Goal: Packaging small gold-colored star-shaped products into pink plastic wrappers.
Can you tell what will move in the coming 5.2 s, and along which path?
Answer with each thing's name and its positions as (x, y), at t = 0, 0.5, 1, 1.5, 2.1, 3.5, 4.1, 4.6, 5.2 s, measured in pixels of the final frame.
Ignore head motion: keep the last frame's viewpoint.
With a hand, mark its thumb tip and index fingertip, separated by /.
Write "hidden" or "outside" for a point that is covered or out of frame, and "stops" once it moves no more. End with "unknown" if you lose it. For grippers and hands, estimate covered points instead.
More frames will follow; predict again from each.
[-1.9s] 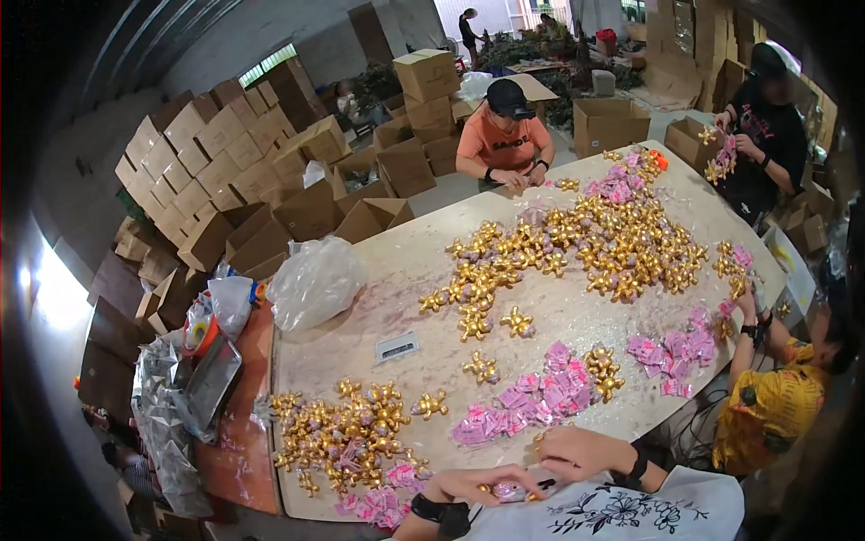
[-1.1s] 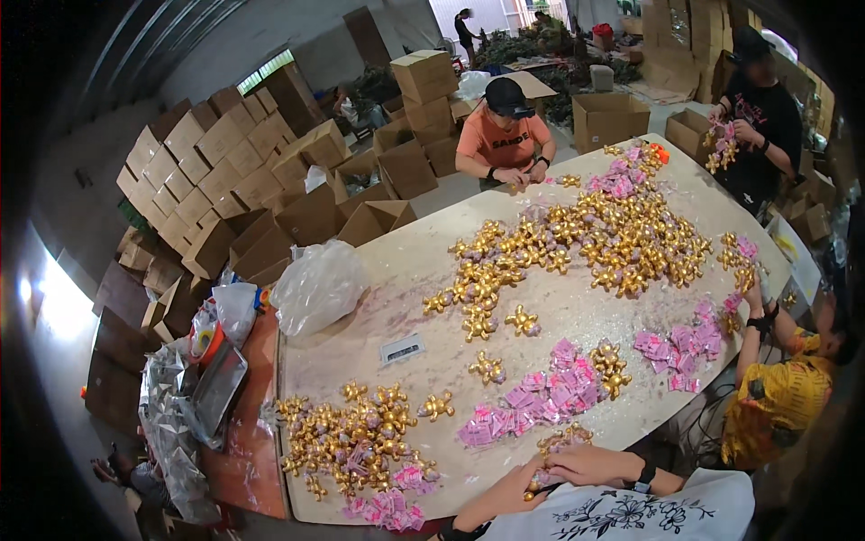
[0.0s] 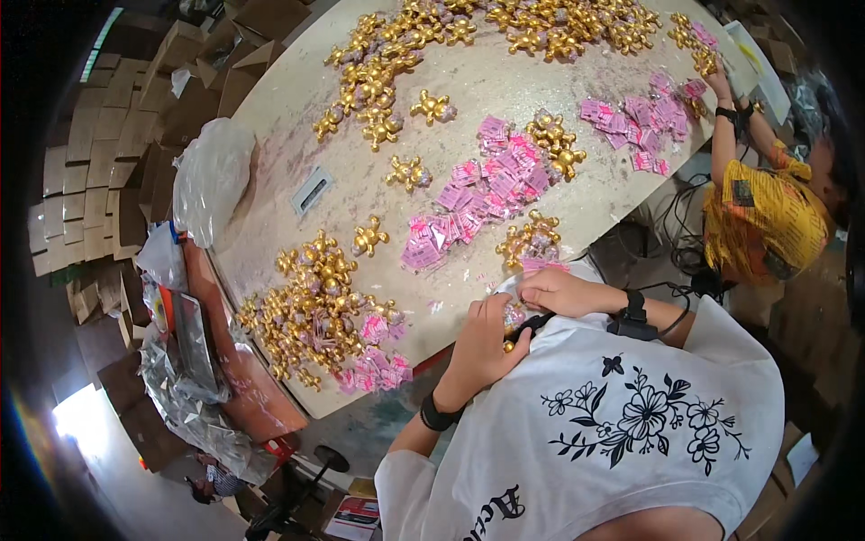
bunch of gold stars with pink tags: (532, 245) (536, 243) (536, 247) (531, 245) (534, 244) (542, 289) (547, 234) (523, 240) (493, 254)
gold star ornament: (514, 323) (513, 322) (521, 325) (495, 329) (499, 325) (437, 277) (516, 280) hidden hidden
left hand: (526, 332)/(510, 298) (523, 333)/(511, 302) (520, 335)/(514, 314) (523, 325)/(513, 308) (528, 331)/(518, 315) (462, 298)/(444, 244) (535, 302)/(521, 263) (494, 247)/(489, 216) (427, 219)/(474, 216)
right hand: (519, 296)/(536, 306) (517, 296)/(534, 307) (522, 307)/(538, 316) (521, 297)/(534, 309) (531, 313)/(538, 314) (525, 274)/(538, 299) (544, 188)/(537, 208) (494, 228)/(475, 210) (505, 253)/(485, 228)

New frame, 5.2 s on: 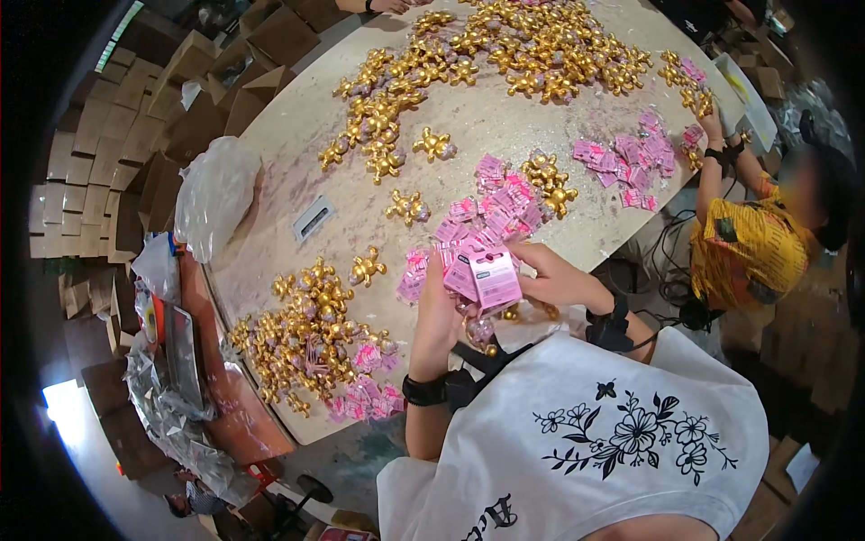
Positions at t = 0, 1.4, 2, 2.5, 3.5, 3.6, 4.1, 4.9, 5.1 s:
bunch of gold stars with pink tags: (489, 287) (450, 295) (488, 306) (482, 307) (495, 297) (487, 308) (490, 304) (508, 290) (509, 289)
gold star ornament: (368, 266) (368, 266) (368, 266) (368, 266) (375, 263) (354, 288) (382, 296) (498, 354) (494, 352)
left hand: (429, 252)/(472, 251) (521, 332)/(525, 307) (469, 358)/(467, 307) (360, 345)/(361, 321) (385, 266)/(376, 254) (370, 281)/(363, 283) (390, 293)/(380, 285) (511, 373)/(501, 322) (510, 371)/(500, 325)
right hand: (501, 285)/(482, 262) (506, 345)/(476, 329) (470, 369)/(486, 369) (487, 348)/(499, 364) (483, 320)/(485, 324) (473, 345)/(478, 349) (485, 310)/(500, 330) (516, 325)/(518, 327) (518, 332)/(523, 334)

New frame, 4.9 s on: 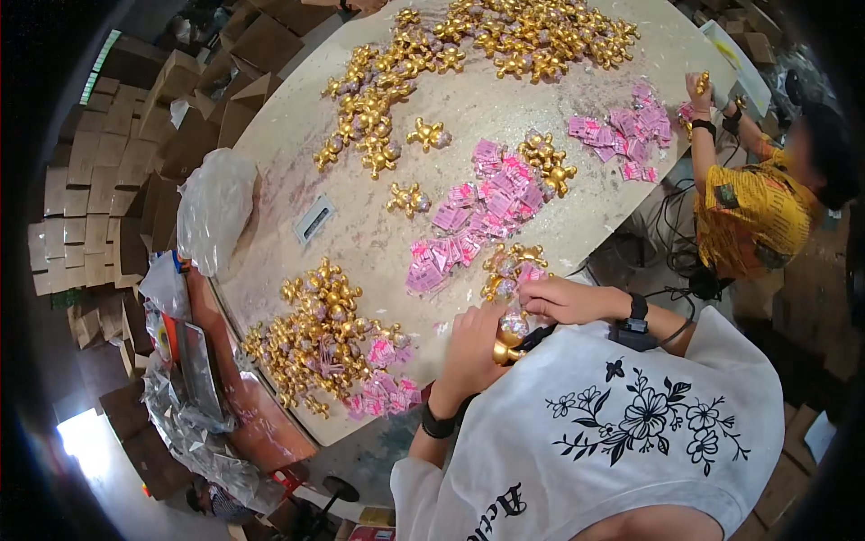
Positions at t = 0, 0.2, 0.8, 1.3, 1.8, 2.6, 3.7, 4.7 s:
bunch of gold stars with pink tags: (515, 272) (516, 271) (519, 271) (520, 272) (534, 275) (497, 267) (546, 197) (664, 11)
gold star ornament: (510, 337) (506, 336) (518, 328) (527, 337) (525, 332) (414, 308) (371, 252) hidden
left hand: (525, 355)/(510, 305) (523, 354)/(510, 308) (526, 346)/(514, 323) (528, 351)/(515, 329) (525, 339)/(515, 322) (396, 298)/(429, 219) (388, 247)/(360, 239) (468, 310)/(460, 301)
right hand: (526, 306)/(528, 308) (529, 313)/(533, 315) (524, 318)/(533, 319) (531, 326)/(541, 328) (526, 322)/(541, 327) (523, 248)/(498, 239) (550, 157)/(555, 183) outside

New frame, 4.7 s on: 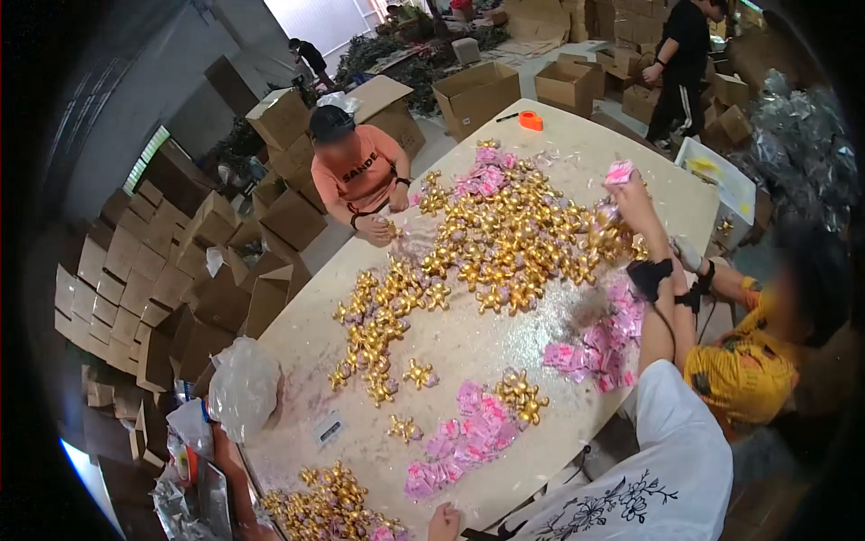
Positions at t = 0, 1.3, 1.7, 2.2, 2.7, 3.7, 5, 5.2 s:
bunch of gold stars with pink tags: (619, 206) (622, 162) stops
left hand: (456, 512)/(450, 504) (454, 474)/(447, 469) (538, 445)/(518, 408) (560, 535)/(549, 518) outside/(540, 540) outside outside outside
right hand: (609, 179)/(613, 173) (553, 297)/(543, 300) (499, 333)/(491, 331) (549, 456)/(541, 452) (494, 511)/(500, 507) (441, 518)/(440, 516) (458, 499)/(453, 498) (454, 501)/(453, 499)

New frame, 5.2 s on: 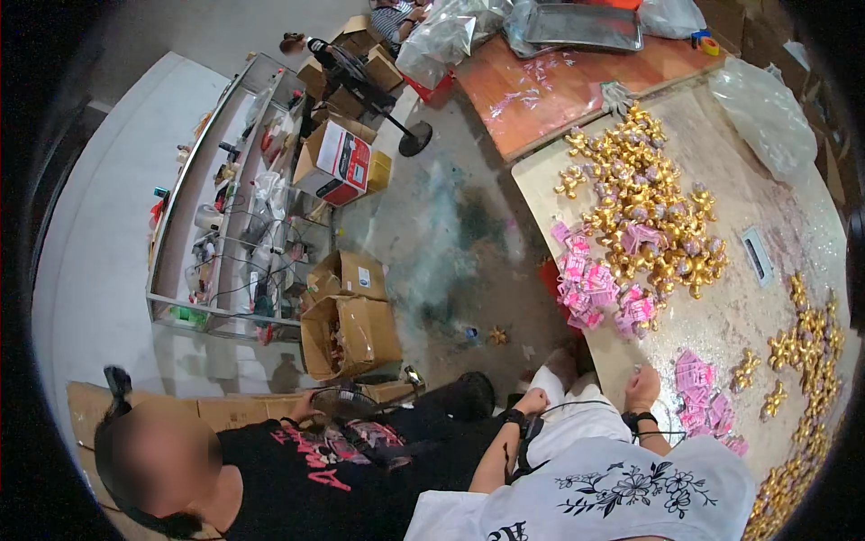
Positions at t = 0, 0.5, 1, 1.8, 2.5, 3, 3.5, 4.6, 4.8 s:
red plastic stool: (550, 279) (550, 279) (550, 279) (550, 279) (550, 279) (556, 327) (558, 333) (589, 412) hidden
left hand: (543, 399)/(544, 403) (541, 388)/(548, 388) (548, 366)/(551, 370) (536, 392)/(538, 396) (540, 390)/(540, 390) (567, 336)/(560, 349) (569, 355)/(560, 361) (641, 400)/(643, 396) (580, 386)/(586, 378)
right hand: (636, 374)/(639, 373) (638, 370)/(640, 367) (644, 363)/(646, 362) (651, 367)/(654, 365) (638, 387)/(644, 384) (629, 365)/(636, 362) (629, 355)/(633, 353) stops

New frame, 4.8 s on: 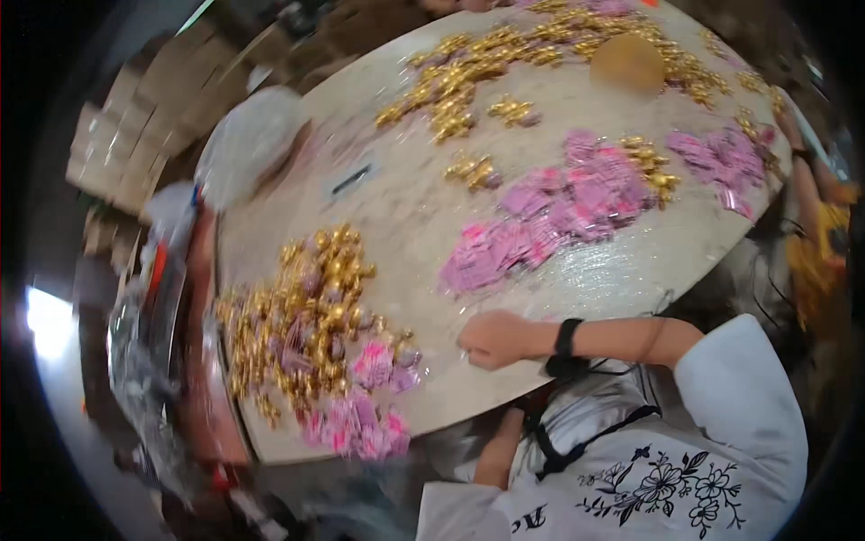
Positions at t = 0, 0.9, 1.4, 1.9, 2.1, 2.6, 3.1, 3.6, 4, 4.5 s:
left hand: (540, 393)/(532, 385) (560, 382)/(557, 391) (565, 391)/(547, 365) (616, 413)/(627, 402) (615, 433)/(626, 427) (534, 331)/(528, 326) (573, 341)/(566, 334) (592, 355)/(582, 346) (531, 334)/(532, 330) (550, 354)/(554, 352)
right hand: (475, 362)/(472, 353) (462, 358)/(462, 349) (459, 360)/(461, 374) (525, 251)/(516, 248) (537, 258)/(530, 254) (535, 271)/(530, 275) (518, 250)/(514, 246) (555, 270)/(552, 268) (566, 272)/(562, 277) (588, 302)/(582, 306)

